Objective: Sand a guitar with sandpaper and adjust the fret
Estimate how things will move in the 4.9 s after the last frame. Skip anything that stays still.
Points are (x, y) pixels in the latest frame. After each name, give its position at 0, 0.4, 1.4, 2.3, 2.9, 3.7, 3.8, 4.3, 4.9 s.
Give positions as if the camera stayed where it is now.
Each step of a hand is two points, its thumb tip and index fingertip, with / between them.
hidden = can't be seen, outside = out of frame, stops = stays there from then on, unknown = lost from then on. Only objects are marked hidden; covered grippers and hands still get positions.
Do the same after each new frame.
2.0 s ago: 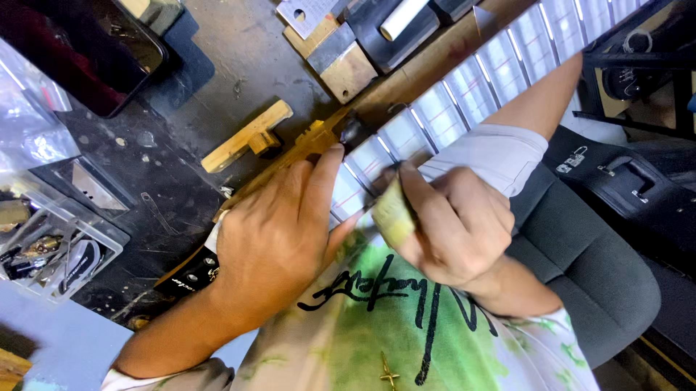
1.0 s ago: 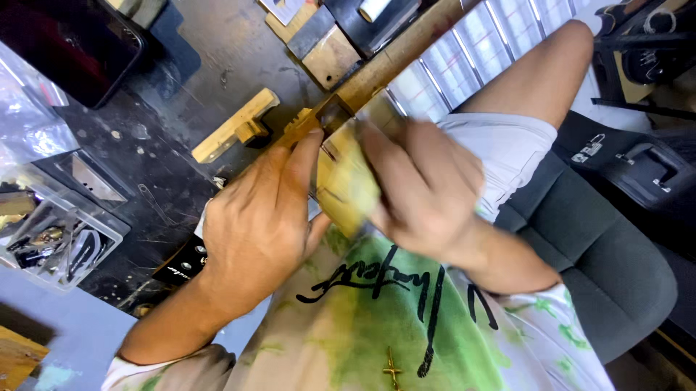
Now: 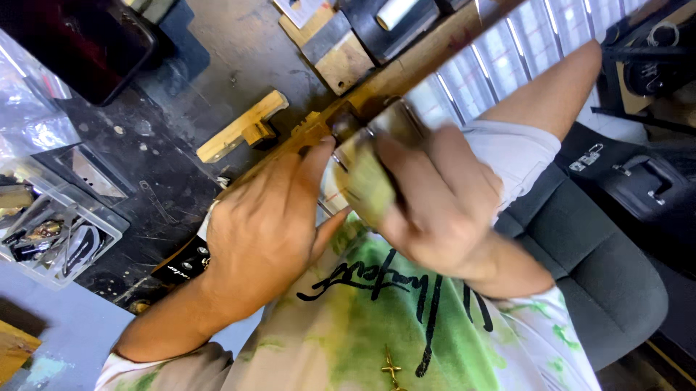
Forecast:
yellow-backed sandpaper strip: (365, 182) (353, 176) (378, 214) (385, 211) (350, 177) (360, 184) (342, 167) (350, 191) (395, 207)
left hand: (355, 205)/(324, 140) (356, 207)/(323, 138) (352, 203)/(322, 142) (349, 204)/(325, 144) (342, 211)/(323, 137) (343, 206)/(324, 134) (344, 204)/(315, 132) (335, 214)/(324, 136) (351, 207)/(324, 139)
right hand: (360, 166)/(372, 145) (356, 180)/(366, 135) (364, 215)/(396, 167) (385, 205)/(399, 169) (384, 155)/(369, 135) (368, 171)/(376, 143) (390, 143)/(382, 155) (388, 174)/(382, 169) (375, 211)/(394, 158)

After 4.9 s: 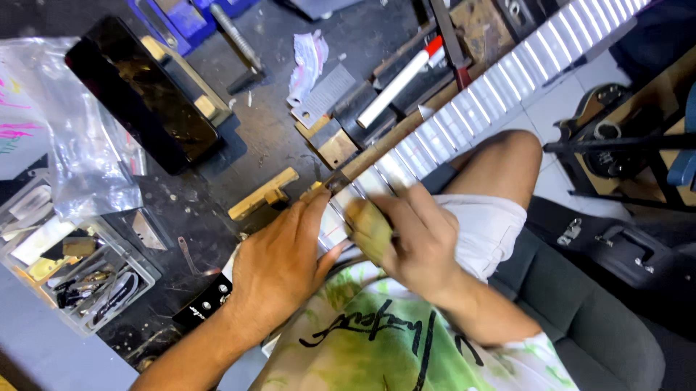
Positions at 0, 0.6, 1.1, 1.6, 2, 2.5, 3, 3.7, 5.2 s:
yellow-backed sandpaper strip: (370, 229) (397, 245) (386, 246) (378, 248) (407, 285) (407, 316) (370, 298) (378, 299) (361, 275)
left hand: (344, 247)/(323, 193) (349, 240)/(323, 194) (349, 239)/(323, 191) (348, 241)/(322, 193) (355, 248)/(320, 192) (364, 303)/(377, 277) (353, 291)/(355, 274) (371, 298)/(380, 300) (347, 297)/(354, 292)
right hand: (355, 229)/(368, 197) (380, 220)/(391, 210) (372, 222)/(383, 209) (365, 242)/(379, 212) (385, 259)/(390, 245) (385, 299)/(391, 272) (423, 311)/(407, 287) (397, 308)/(384, 289) (378, 284)/(376, 270)

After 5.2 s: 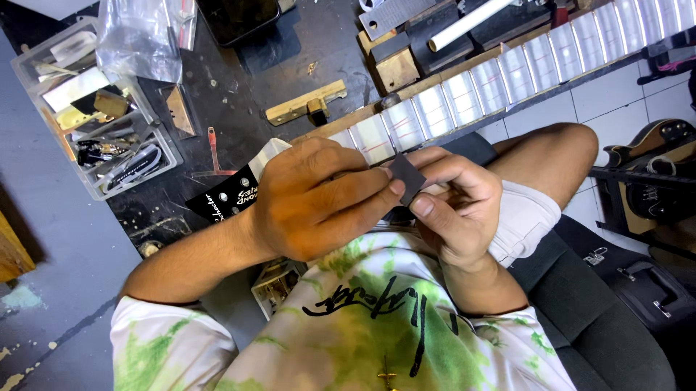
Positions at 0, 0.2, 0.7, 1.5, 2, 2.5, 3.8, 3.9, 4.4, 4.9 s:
yellow-backed sandpaper strip: (403, 180) (403, 186) (407, 198) (430, 274) (407, 252) (418, 207) (370, 159) (377, 178) (364, 144) (356, 143)
left hand: (388, 190)/(396, 188) (387, 198)/(392, 196) (388, 210)/(397, 203) (403, 251)/(406, 244) (390, 221)/(390, 225) (367, 158)/(350, 89) (351, 157)/(355, 103) (354, 159)/(356, 106) (348, 154)/(356, 107) (346, 161)/(354, 107)
right hand: (416, 201)/(415, 189) (411, 209)/(414, 194) (407, 225)/(430, 198) (400, 269)/(411, 240) (405, 247)/(404, 214) (402, 181)/(415, 165) (360, 155)/(391, 128) (377, 175)/(402, 146) (356, 144)/(386, 117) (358, 128)/(380, 104)

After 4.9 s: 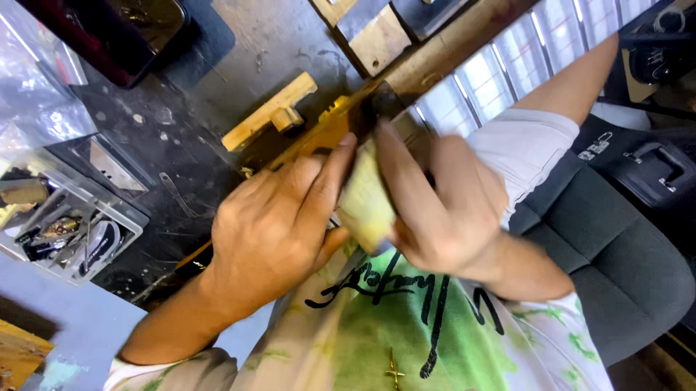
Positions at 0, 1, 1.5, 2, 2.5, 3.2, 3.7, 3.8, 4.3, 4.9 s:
yellow-backed sandpaper strip: (365, 199) (363, 191) (400, 219) (379, 199) (440, 234) (387, 196) (363, 187) (390, 212) (373, 186) (413, 225)
left hand: (361, 231)/(347, 140) (364, 219)/(344, 141) (369, 226)/(348, 139) (369, 223)/(349, 141) (372, 219)/(349, 140) (365, 220)/(348, 139) (357, 229)/(344, 149) (358, 222)/(346, 136) (366, 222)/(349, 142) (372, 219)/(351, 144)
right hand: (365, 180)/(383, 130) (365, 164)/(380, 120) (388, 221)/(415, 168) (375, 179)/(395, 151) (422, 207)/(444, 191) (369, 184)/(398, 147) (345, 156)/(380, 123) (386, 218)/(407, 163) (365, 168)/(383, 142) (408, 217)/(418, 172)

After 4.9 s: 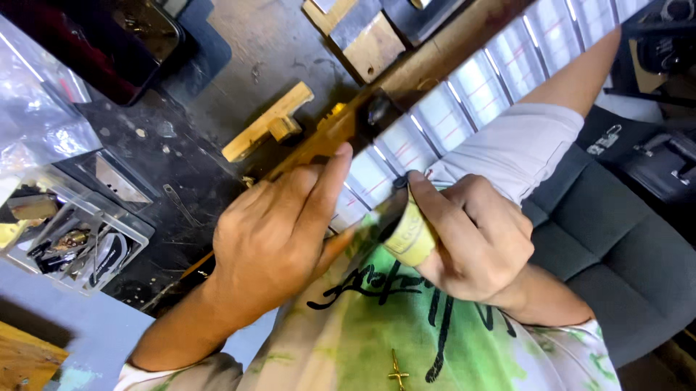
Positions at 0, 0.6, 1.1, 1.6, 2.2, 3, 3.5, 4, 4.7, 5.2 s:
yellow-backed sandpaper strip: (408, 231) (357, 201) (398, 226) (375, 196) (381, 221) (459, 234) (427, 226) (350, 180) (379, 196) (363, 195)
left hand: (367, 226)/(343, 152) (358, 237)/(336, 147) (363, 227)/(340, 149) (365, 226)/(339, 147) (358, 234)/(337, 144) (368, 214)/(344, 148) (367, 218)/(342, 147) (358, 215)/(331, 175) (361, 233)/(342, 146) (363, 229)/(344, 148)
right hand: (401, 223)/(412, 177) (350, 196)/(371, 143) (392, 223)/(408, 170) (366, 181)/(382, 159) (379, 237)/(399, 170) (431, 215)/(448, 183) (399, 216)/(423, 174) (379, 146)/(364, 127) (370, 187)/(393, 155) (365, 171)/(377, 123)

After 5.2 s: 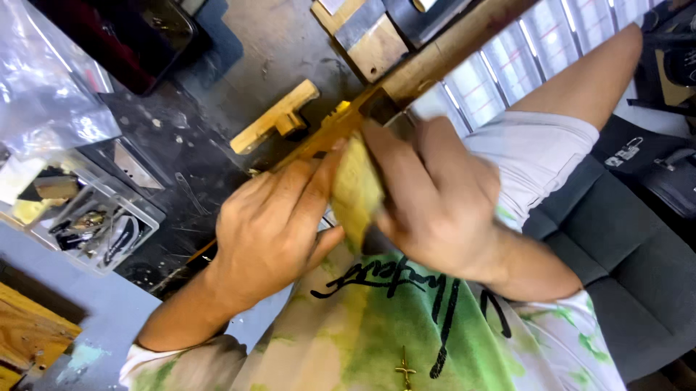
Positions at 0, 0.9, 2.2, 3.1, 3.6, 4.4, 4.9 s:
yellow-backed sandpaper strip: (355, 192) (399, 219) (358, 180) (367, 188) (403, 219) (409, 221) (409, 224)
left hand: (354, 225)/(340, 147) (360, 211)/(341, 148) (353, 218)/(335, 148) (352, 222)/(338, 144) (360, 224)/(339, 146) (362, 217)/(338, 144) (362, 216)/(338, 143)
right hand: (356, 169)/(371, 124) (396, 219)/(409, 180) (350, 145)/(364, 120) (355, 179)/(379, 130) (394, 213)/(412, 176) (392, 203)/(409, 176) (411, 205)/(418, 200)

